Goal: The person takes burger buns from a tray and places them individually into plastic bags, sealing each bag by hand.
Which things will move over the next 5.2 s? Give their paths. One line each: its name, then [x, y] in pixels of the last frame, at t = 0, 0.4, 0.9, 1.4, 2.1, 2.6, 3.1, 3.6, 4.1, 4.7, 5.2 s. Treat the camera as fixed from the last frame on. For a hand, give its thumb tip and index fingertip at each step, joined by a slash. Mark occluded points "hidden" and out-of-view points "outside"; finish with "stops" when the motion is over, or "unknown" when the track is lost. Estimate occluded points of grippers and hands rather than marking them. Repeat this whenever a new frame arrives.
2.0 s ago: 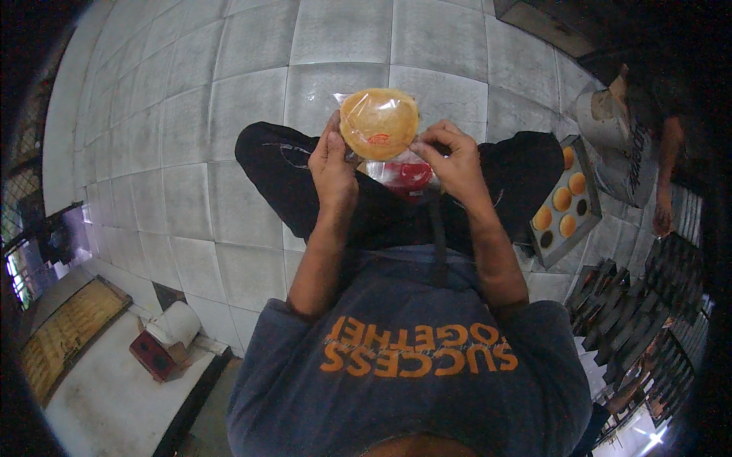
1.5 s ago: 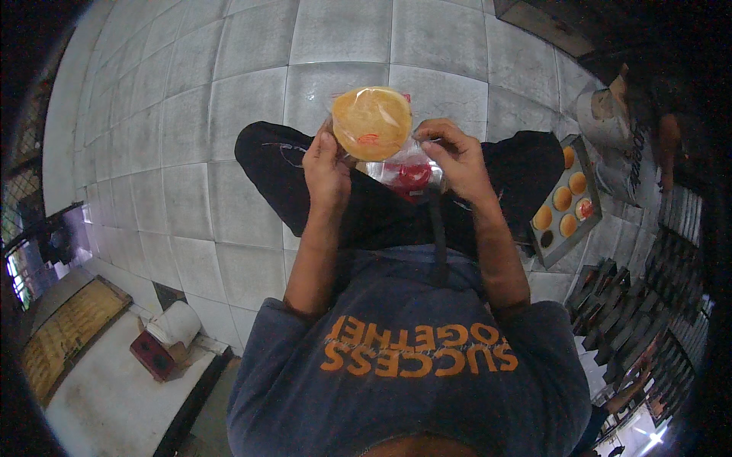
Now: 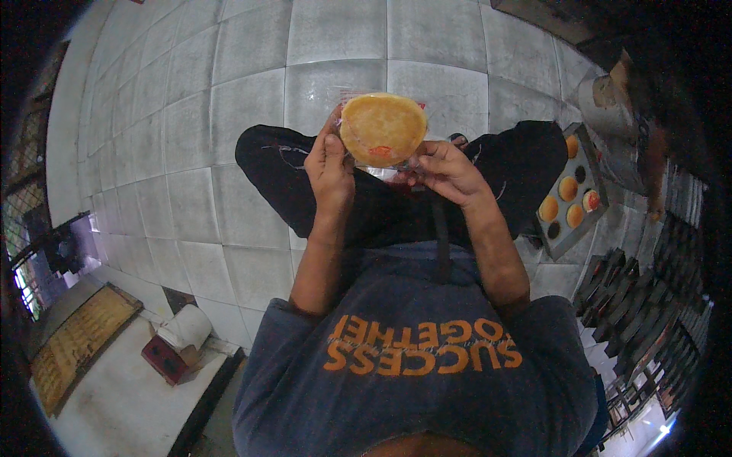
burger bun in clear bag: [382, 129] [377, 128] [383, 128] [331, 133] [374, 132] [580, 237] [561, 223] stops
burger bun: [549, 208] [549, 208] [549, 208] [549, 208] [549, 208] [549, 208] [549, 208] [549, 208] [549, 208] [524, 180] [553, 177]
clear plastic bag with red logo: hidden hidden hidden hidden hidden [408, 164] [410, 174] [414, 168] [442, 143] [373, 146] [390, 118]
left hand: [330, 132]/[340, 109] [327, 133]/[338, 111] [326, 134]/[341, 119] [281, 151]/[296, 136] [370, 135]/[377, 123] [389, 172]/[394, 151] [403, 148]/[407, 136] [403, 140]/[406, 136] [430, 137]/[425, 115] [356, 135]/[358, 146] [364, 112]/[388, 117]
right hand: [424, 157]/[404, 156] [421, 153]/[410, 149] [434, 150]/[431, 144] [525, 92]/[499, 75] [451, 131]/[434, 115] [578, 232]/[598, 236] [423, 148]/[427, 126] [437, 145]/[434, 137] [476, 107]/[471, 103] [523, 175]/[531, 173] [563, 183]/[566, 173]

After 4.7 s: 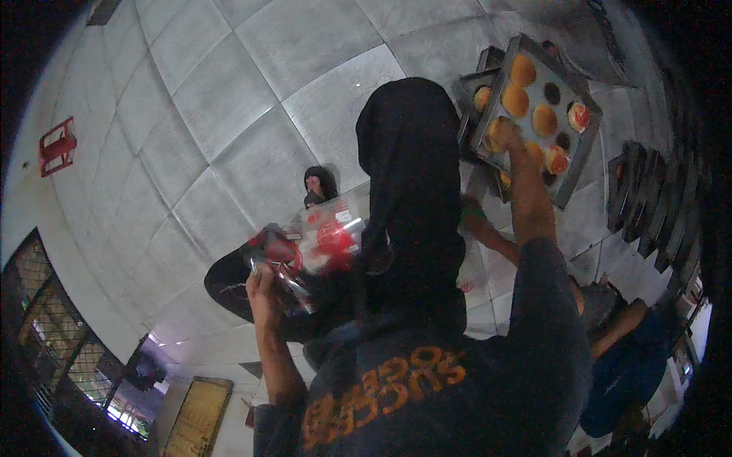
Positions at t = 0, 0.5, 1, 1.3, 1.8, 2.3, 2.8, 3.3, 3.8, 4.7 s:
burger bun: [499, 135] [517, 143] [317, 222] [306, 225] [249, 231] [220, 233] [242, 221] [259, 241] [345, 207] hidden
clear plastic bag with red logo: [280, 265] [276, 234] [299, 241] [302, 221] [261, 215] [230, 214] [249, 204] [262, 234] [348, 204] hidden
left hand: [263, 263]/[274, 264] [250, 249]/[277, 230] [304, 277]/[256, 260] [304, 294]/[281, 268] [203, 280]/[221, 241] [188, 295]/[192, 256] [217, 298]/[209, 285] [228, 319]/[236, 315] [278, 281]/[277, 279] [307, 243]/[303, 238]
right hand: [494, 132]/[503, 123] [526, 162]/[528, 138] [297, 274]/[296, 231] [301, 276]/[289, 247] [275, 325]/[261, 322] [278, 353]/[278, 346] [221, 316]/[211, 320] [249, 276]/[260, 270] [307, 285]/[297, 251] [313, 242]/[300, 231]

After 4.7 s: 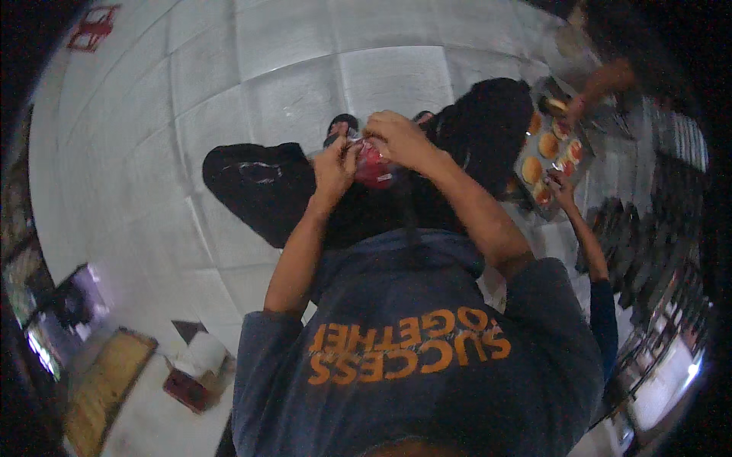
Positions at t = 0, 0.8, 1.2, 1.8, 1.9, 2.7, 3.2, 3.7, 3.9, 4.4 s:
burger bun: [534, 122] [534, 122] [534, 122] [534, 122] [534, 112] [423, 61] [332, 145] [245, 147] [240, 142] [216, 185]
clear plastic bag with red logo: [373, 162] [346, 111] [295, 106] [309, 176] [308, 169] [340, 86] [324, 137] [281, 131] [262, 131] [294, 123]
clear plastic bag with red logo: hidden [400, 130] [391, 126] [379, 121] stops
left hand: [356, 149]/[352, 145] [341, 124]/[336, 113] [284, 133]/[290, 141] [280, 163]/[285, 165] [283, 159]/[288, 164] [342, 107]/[357, 103] [368, 144]/[364, 119] [244, 142]/[284, 112] [223, 143]/[258, 112] [264, 124]/[260, 108]
right hand: [372, 143]/[365, 127] [365, 84]/[357, 79] [407, 49]/[420, 28] [525, 133]/[524, 134] [529, 124]/[528, 124] [410, 107]/[406, 76] [379, 151]/[363, 132] [328, 177]/[314, 168] [346, 210]/[334, 201] [324, 130]/[303, 112]

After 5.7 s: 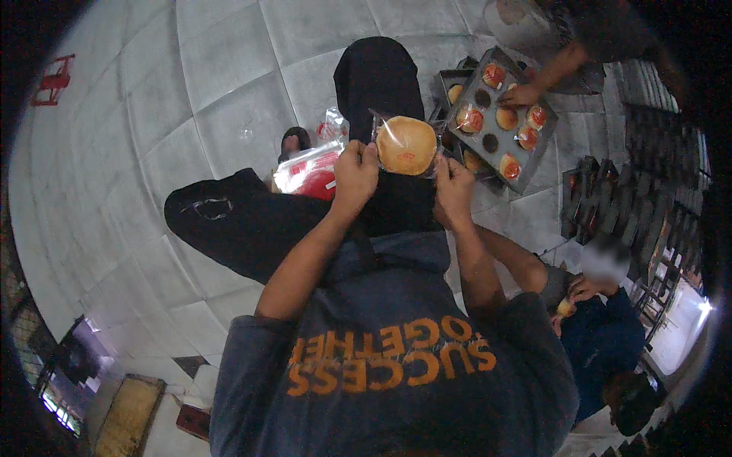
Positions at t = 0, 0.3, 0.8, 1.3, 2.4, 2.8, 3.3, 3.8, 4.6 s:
burger bun: [406, 145] [434, 169] [497, 127] hidden hidden hidden hidden hidden hidden
clear plastic bag with red logo: [406, 145] [434, 167] [496, 126] hidden hidden hidden hidden hidden hidden
clear plastic bag with red logo: [332, 123] [332, 123] [332, 123] [332, 123] [336, 142] [332, 141] [287, 108] [261, 103] [250, 115]
left hand: [370, 143]/[367, 155] [383, 155]/[371, 144] [220, 98]/[221, 99] [290, 105]/[284, 90] [294, 111]/[287, 95] [290, 108]/[283, 89] [281, 110]/[272, 106] [248, 109]/[251, 112] [238, 110]/[245, 113]
right hand: [438, 158]/[435, 168] [442, 183]/[447, 155] [508, 125]/[523, 110] [334, 122]/[342, 117] [336, 138]/[347, 135] [329, 141]/[337, 138] [288, 99]/[288, 97] outside [473, 120]/[471, 123]

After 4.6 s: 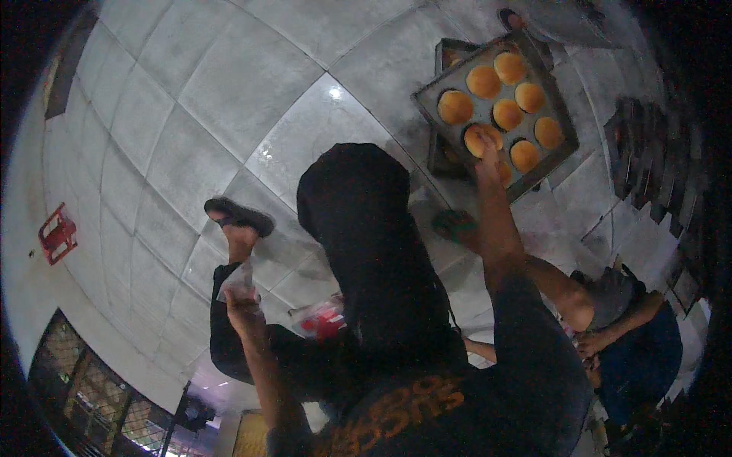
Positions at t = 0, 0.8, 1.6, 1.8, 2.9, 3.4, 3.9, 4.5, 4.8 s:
clear plastic bag with red logo: [239, 286] [251, 299] [273, 291] [268, 303] [254, 264] [239, 273] [233, 313] [254, 282] [294, 273]
burger bun: [482, 139] [332, 245] [337, 228] [326, 238] [262, 228] [242, 244] [237, 287] [256, 271] [297, 265]
left hand: [226, 290]/[234, 283] [255, 358]/[278, 345] [286, 384]/[284, 357] [288, 393]/[258, 376] [222, 369]/[225, 346] [224, 385]/[218, 356] [233, 425]/[223, 416] [246, 399]/[252, 391] [261, 373]/[272, 371]
right hand: [483, 131]/[482, 129] [314, 370]/[291, 382] [303, 376]/[278, 365] [289, 388]/[270, 360] [275, 390]/[263, 392] [269, 410]/[267, 404] [246, 445]/[237, 450] [254, 365]/[264, 359] [281, 368]/[277, 355]

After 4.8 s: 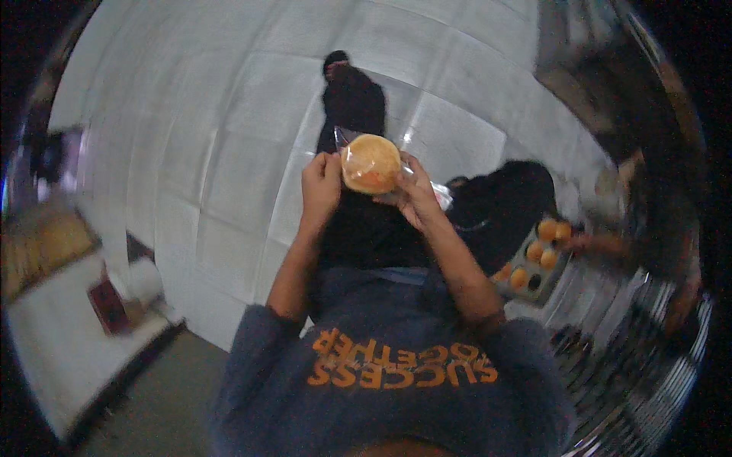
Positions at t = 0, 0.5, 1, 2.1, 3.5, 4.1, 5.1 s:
clear plastic bag with red logo: [371, 163] [543, 290] [511, 237] stops
burger bun: [371, 163] [543, 290] [511, 237] stops
clear plastic bag with red logo: hidden [416, 198] [416, 187] [417, 133] [432, 99] [403, 99] [409, 111]
burger bun: [532, 215] [532, 215] [532, 215] [532, 215] [438, 142] [526, 145] [533, 157]
left hand: [336, 157]/[337, 171] [402, 192]/[399, 184] [407, 194]/[410, 186] [404, 135]/[397, 135] [446, 110]/[448, 111] [405, 99]/[409, 105] [412, 113]/[409, 123]
right hand: [392, 174]/[388, 166] [547, 283]/[567, 289] [427, 146]/[436, 134] [502, 143]/[507, 134] [501, 148]/[508, 144] [527, 155]/[528, 158] [531, 155]/[543, 162]

